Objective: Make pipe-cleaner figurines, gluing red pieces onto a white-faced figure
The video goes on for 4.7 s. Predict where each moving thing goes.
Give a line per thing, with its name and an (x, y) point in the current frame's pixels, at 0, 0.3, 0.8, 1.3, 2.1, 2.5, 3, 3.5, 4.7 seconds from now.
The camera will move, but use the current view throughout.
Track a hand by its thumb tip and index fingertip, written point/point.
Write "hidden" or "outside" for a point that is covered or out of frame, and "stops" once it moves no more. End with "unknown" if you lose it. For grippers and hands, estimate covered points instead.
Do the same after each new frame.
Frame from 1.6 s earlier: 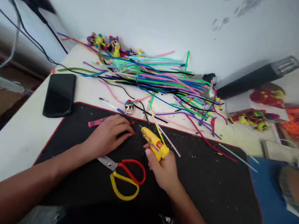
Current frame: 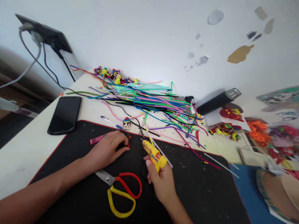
yellow hot glue gun: (154, 155) (165, 158) (169, 158) (166, 160) (154, 170) stops
small red pipe-cleaner piece: (128, 146) (129, 145) (129, 144) (130, 149) (130, 150) (128, 151) (127, 151) (129, 154) (127, 155)
left hand: (128, 146)/(126, 146) (128, 147)/(130, 141) (129, 145)/(133, 143) (128, 145)/(127, 148) (129, 148)/(127, 149) (127, 148)/(126, 149) (127, 148)/(125, 149) (128, 152)/(126, 153) (128, 152)/(128, 153)
right hand: (147, 158)/(142, 160) (159, 157)/(156, 158) (163, 157)/(165, 157) (164, 162)/(166, 153) (141, 167)/(140, 164) (133, 159)/(132, 159) (141, 156)/(139, 158) (130, 158)/(129, 156) (128, 156)/(127, 160)

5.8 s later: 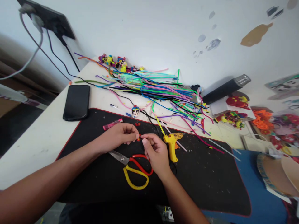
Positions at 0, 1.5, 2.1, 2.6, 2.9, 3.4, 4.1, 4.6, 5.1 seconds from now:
right hand: (143, 138)/(140, 138) (143, 139)/(140, 140) (143, 139)/(140, 140) (142, 140)/(140, 142) stops

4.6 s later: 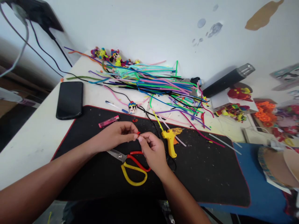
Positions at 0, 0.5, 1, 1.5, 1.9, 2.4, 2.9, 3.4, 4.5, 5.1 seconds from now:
small red pipe-cleaner piece: (139, 133) (139, 133) (137, 135) (137, 136) (135, 129) (135, 129) (135, 129) (135, 129) (135, 129) (126, 131)
left hand: (140, 136)/(137, 137) (140, 137)/(138, 137) (140, 134)/(138, 136) (138, 135)/(135, 137) (133, 129)/(131, 132) (134, 128)/(132, 130) (133, 128)/(131, 129) (133, 122)/(132, 122) (129, 120)/(130, 122) (125, 132)/(121, 133)

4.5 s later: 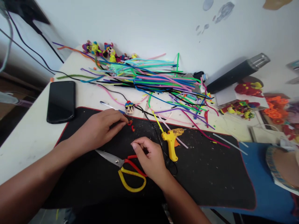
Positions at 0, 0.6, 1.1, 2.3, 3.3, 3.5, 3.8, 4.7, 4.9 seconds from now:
small red pipe-cleaner piece: (133, 129) (123, 134) hidden (127, 149) (127, 139) (126, 134) (125, 134) (122, 135) (122, 135)
left hand: (125, 124)/(127, 125) (120, 138)/(116, 138) (125, 145)/(121, 146) (107, 138)/(106, 137) (126, 136)/(128, 139) (127, 129)/(130, 133) (130, 133)/(130, 127) (104, 141)/(84, 149) (83, 163)/(50, 176)
right hand: (134, 144)/(131, 147) (135, 143)/(133, 145) (131, 147)/(131, 144) (136, 145)/(136, 151) (136, 145)/(138, 155) stops

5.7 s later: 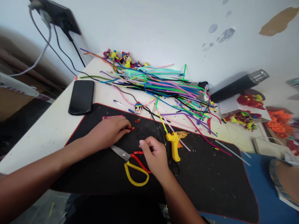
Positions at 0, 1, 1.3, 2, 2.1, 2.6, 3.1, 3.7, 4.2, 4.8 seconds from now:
small red pipe-cleaner piece: (132, 128) (138, 139) (139, 139) (140, 139) (140, 139) (139, 136) (140, 140) stops
left hand: (129, 129)/(130, 130) (135, 139)/(135, 142) (136, 139)/(136, 142) (137, 142)/(137, 140) (138, 144)/(136, 143) (139, 139)/(137, 142) (138, 144)/(135, 147) (141, 139)/(135, 143) stops
right hand: (141, 140)/(143, 151) (141, 139)/(138, 140) (141, 140)/(139, 143) stops

